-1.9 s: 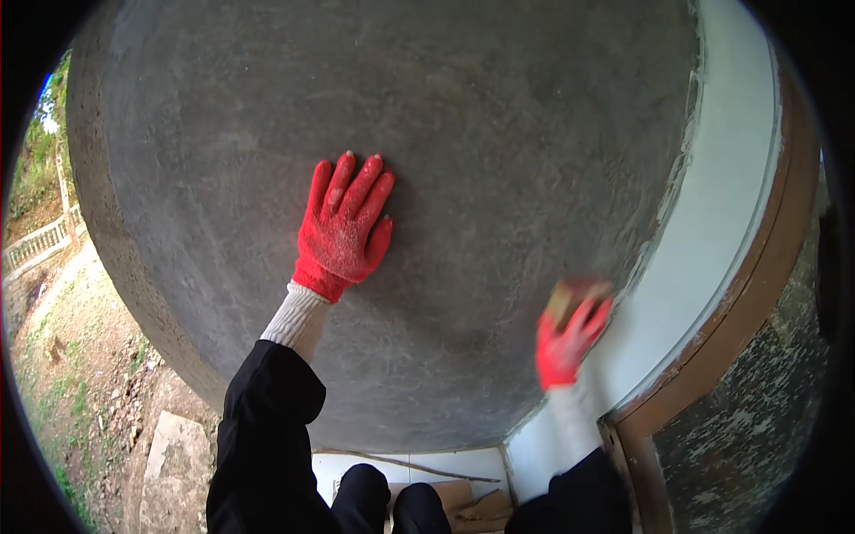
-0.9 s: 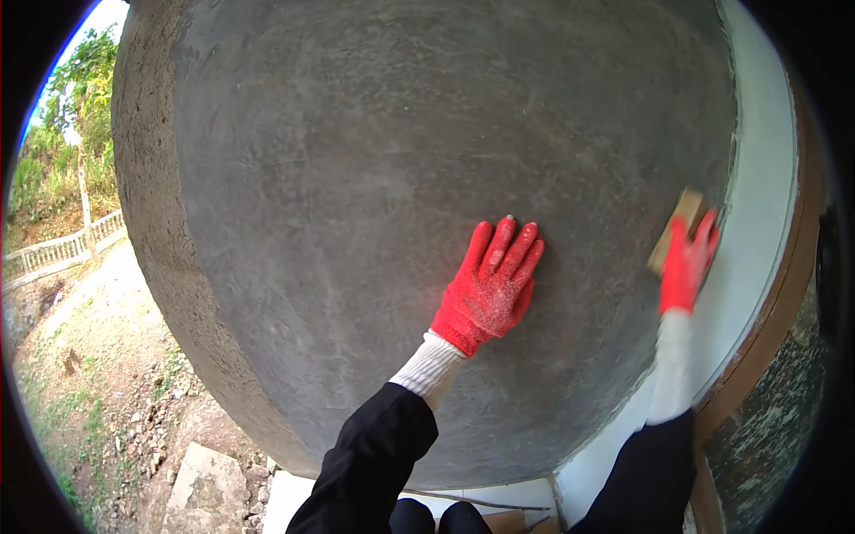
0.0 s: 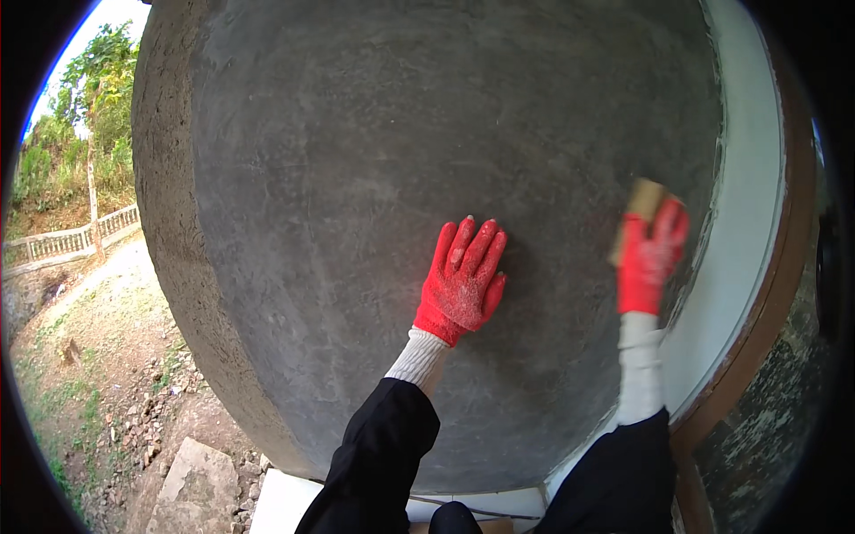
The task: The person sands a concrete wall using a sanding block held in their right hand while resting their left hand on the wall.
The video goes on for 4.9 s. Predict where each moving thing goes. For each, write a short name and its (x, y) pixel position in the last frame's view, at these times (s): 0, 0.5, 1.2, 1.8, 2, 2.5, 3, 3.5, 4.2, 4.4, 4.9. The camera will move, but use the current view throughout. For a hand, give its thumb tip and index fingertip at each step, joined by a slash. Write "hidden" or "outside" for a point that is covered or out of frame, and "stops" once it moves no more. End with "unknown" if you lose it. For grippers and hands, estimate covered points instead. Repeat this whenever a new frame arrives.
wooden sanding block: (643, 222) (580, 141) (311, 178) (257, 72) (266, 305) (257, 263) (302, 126) (604, 214) (659, 252) (594, 274) (462, 294)
left hand: (497, 276)/(502, 233) (304, 398)/(290, 363) (270, 476)/(251, 449) (267, 475)/(252, 449) (278, 476)/(264, 451) (272, 487)/(256, 464) (258, 504)/(244, 478) (250, 513)/(246, 490) (359, 472)/(348, 442) (457, 436)/(441, 398) (490, 296)/(445, 264)
right hand: (625, 219)/(665, 198) (542, 166)/(577, 125) (318, 235)/(298, 203) (260, 119)/(245, 78) (279, 323)/(247, 313) (267, 291)/(236, 272) (300, 179)/(286, 132) (577, 226)/(617, 201) (636, 244)/(674, 236) (565, 296)/(602, 264) (514, 332)/(511, 305)

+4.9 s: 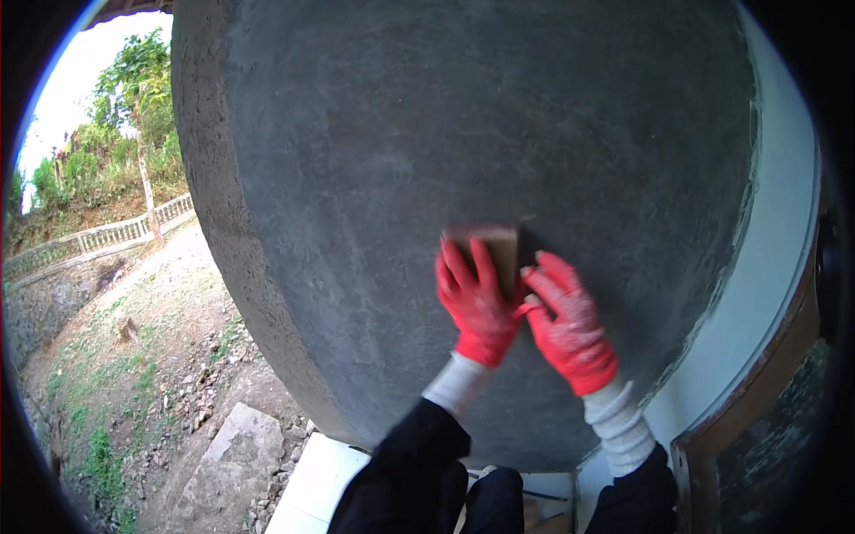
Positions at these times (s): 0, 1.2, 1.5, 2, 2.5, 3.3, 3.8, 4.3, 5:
wooden sanding block: (484, 260) (372, 285) (328, 134) (323, 144) (413, 215) (409, 112) (514, 231) (548, 317) (485, 200)
left hand: (514, 264)/(465, 230) (394, 277)/(342, 247) (361, 161)/(301, 132) (352, 168)/(298, 137) (423, 236)/(409, 190) (440, 147)/(414, 93) (504, 253)/(522, 209) (549, 336)/(584, 321) (472, 237)/(456, 195)
right hand: (535, 301)/(530, 273) (584, 204)/(597, 174) (589, 205)/(602, 175) (589, 205)/(602, 176) (590, 204)/(603, 175) (670, 191)/(697, 176) (674, 195)/(698, 179) (672, 224)/(702, 213) (471, 239)/(514, 189)

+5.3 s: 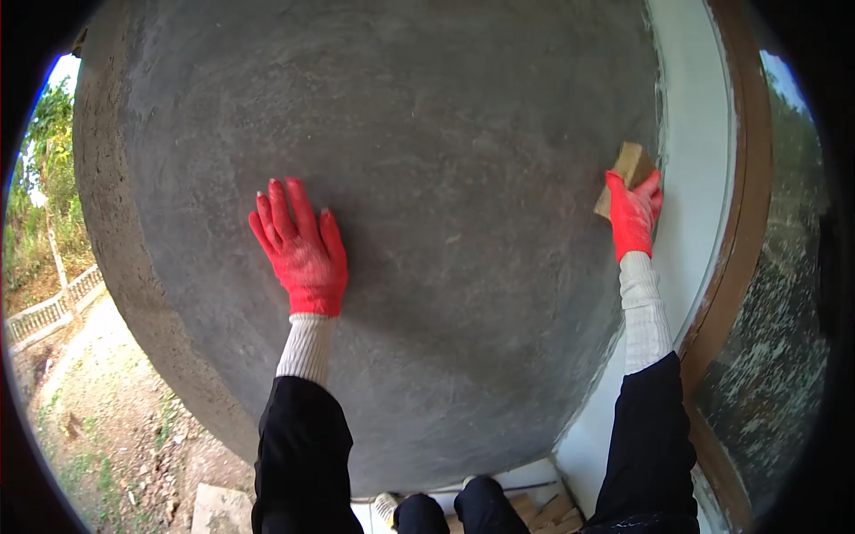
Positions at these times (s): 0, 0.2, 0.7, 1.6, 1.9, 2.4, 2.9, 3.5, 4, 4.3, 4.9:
wooden sanding block: (625, 183) (503, 165) (590, 149) (446, 194) (585, 145) (625, 155) (602, 176) (601, 186) (468, 169) (584, 130) (586, 127)
left hand: (321, 213)/(288, 181) (319, 219)/(286, 188) (307, 224)/(281, 186) (300, 224)/(274, 184) (307, 227)/(283, 187) (308, 227)/(285, 186) (297, 226)/(276, 187) (309, 229)/(288, 190) (315, 229)/(292, 190) (323, 230)/(300, 192) (316, 231)/(293, 190)
right hand: (596, 169)/(647, 160) (477, 193)/(510, 146) (559, 137)/(598, 119) (456, 229)/(459, 188) (556, 142)/(594, 119) (599, 132)/(637, 124) (580, 180)/(612, 157) (579, 197)/(620, 171) (468, 211)/(480, 152) (553, 125)/(605, 96) (556, 122)/(602, 96)

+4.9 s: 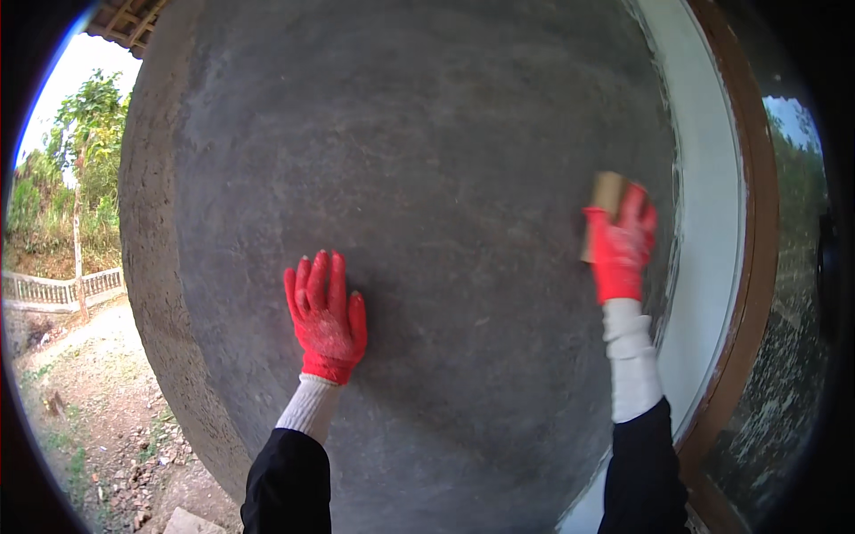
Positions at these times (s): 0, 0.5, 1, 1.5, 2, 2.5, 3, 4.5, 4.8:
wooden sanding block: (609, 215) (638, 240) (610, 277) (519, 318) (468, 385) (475, 390) (556, 370) (616, 382) (592, 359)
right hand: (582, 211)/(625, 184) (614, 226)/(651, 212) (588, 290)/(622, 261) (511, 357)/(535, 311) (457, 401)/(473, 355) (474, 405)/(499, 365) (522, 393)/(575, 359) (579, 396)/(621, 378) (565, 382)/(598, 351)

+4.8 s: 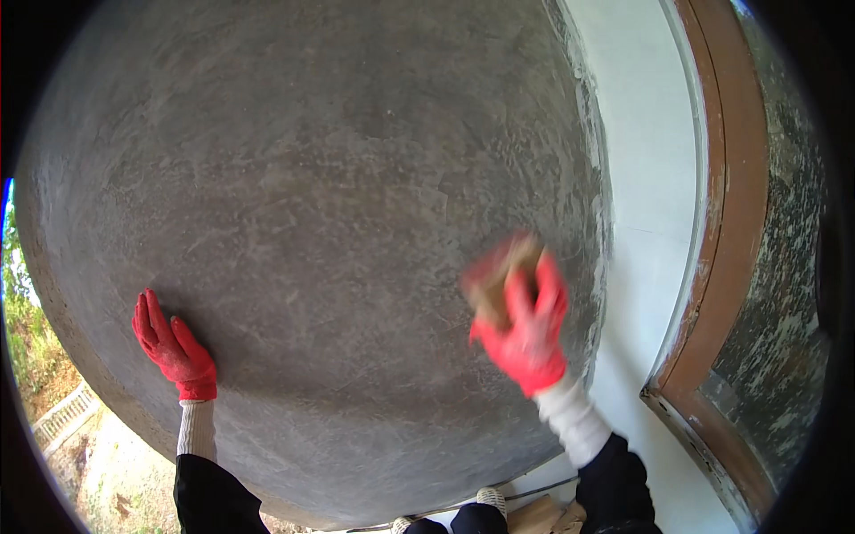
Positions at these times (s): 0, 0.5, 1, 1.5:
wooden sanding block: (506, 279) (573, 317) (571, 292) (571, 117)
right hand: (481, 315)/(510, 269) (543, 322)/(590, 289) (540, 301)/(590, 257) (546, 143)/(590, 92)

